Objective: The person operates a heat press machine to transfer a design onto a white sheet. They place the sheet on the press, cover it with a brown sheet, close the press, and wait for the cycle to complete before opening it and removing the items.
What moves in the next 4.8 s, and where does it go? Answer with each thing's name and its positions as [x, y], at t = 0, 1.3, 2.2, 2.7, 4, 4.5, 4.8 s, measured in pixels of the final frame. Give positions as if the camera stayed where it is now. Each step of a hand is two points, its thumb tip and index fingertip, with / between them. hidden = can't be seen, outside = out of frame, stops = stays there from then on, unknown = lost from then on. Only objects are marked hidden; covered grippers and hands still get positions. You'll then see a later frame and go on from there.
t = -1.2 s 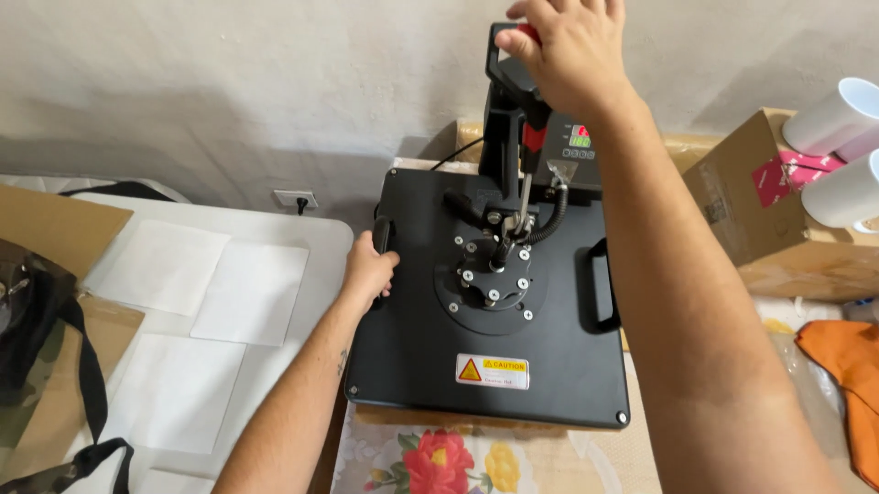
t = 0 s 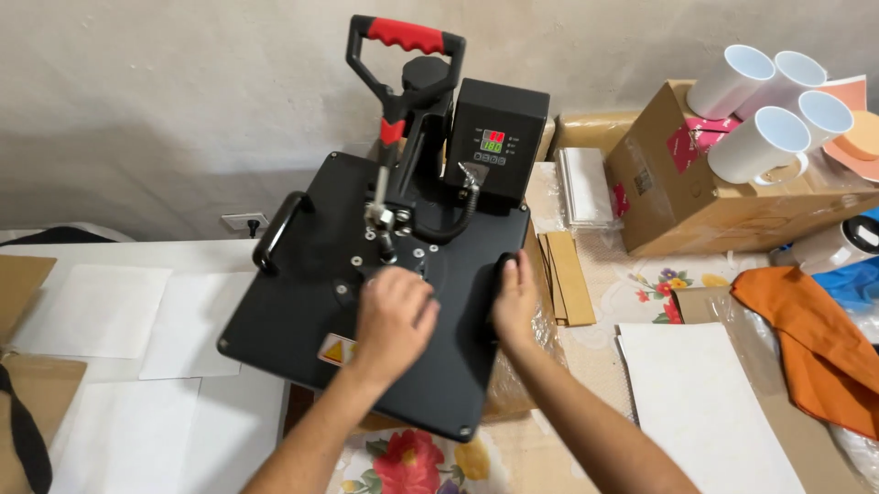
black heat press swing head: [391, 284] [296, 176] stops
glossy brown cover sheet: [511, 364] [511, 364] [433, 305] [433, 306] outside [463, 454] [463, 454]
left hand: [435, 302]/[431, 292] [270, 237]/[275, 220] [323, 295]/[318, 298] [323, 300]/[318, 300] [319, 477]/[319, 467] [312, 389]/[310, 389] [307, 352]/[315, 358]
right hand: [513, 264]/[521, 249] [305, 232]/[315, 238] [548, 266]/[553, 273] [537, 278]/[541, 281] [613, 410]/[608, 421] [552, 318]/[543, 318] [534, 262]/[520, 276]

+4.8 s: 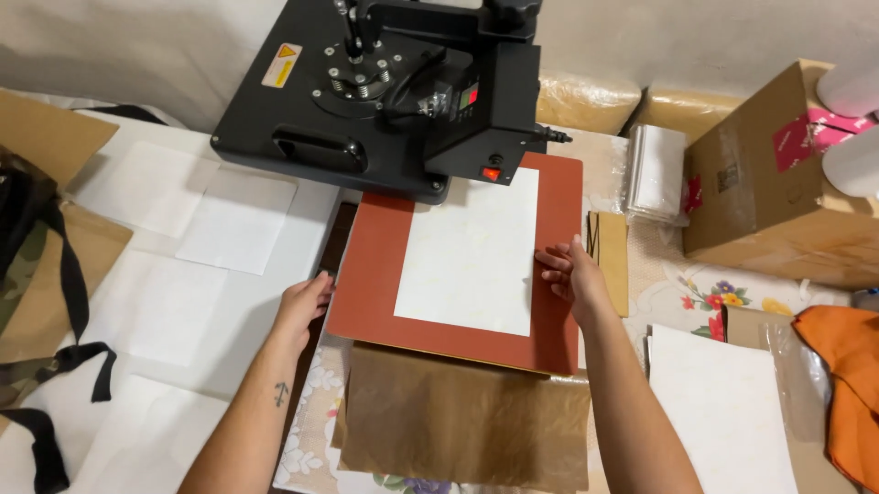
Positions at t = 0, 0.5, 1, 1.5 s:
white sheet: [468, 250] [411, 254] [360, 267] [195, 449]
left hand: [327, 272]/[334, 281] [329, 260]/[335, 277] [272, 295]/[280, 286] outside/[68, 481]
right hand: [579, 236]/[558, 249] [510, 230]/[494, 243] [424, 296]/[403, 324] [271, 394]/[266, 392]

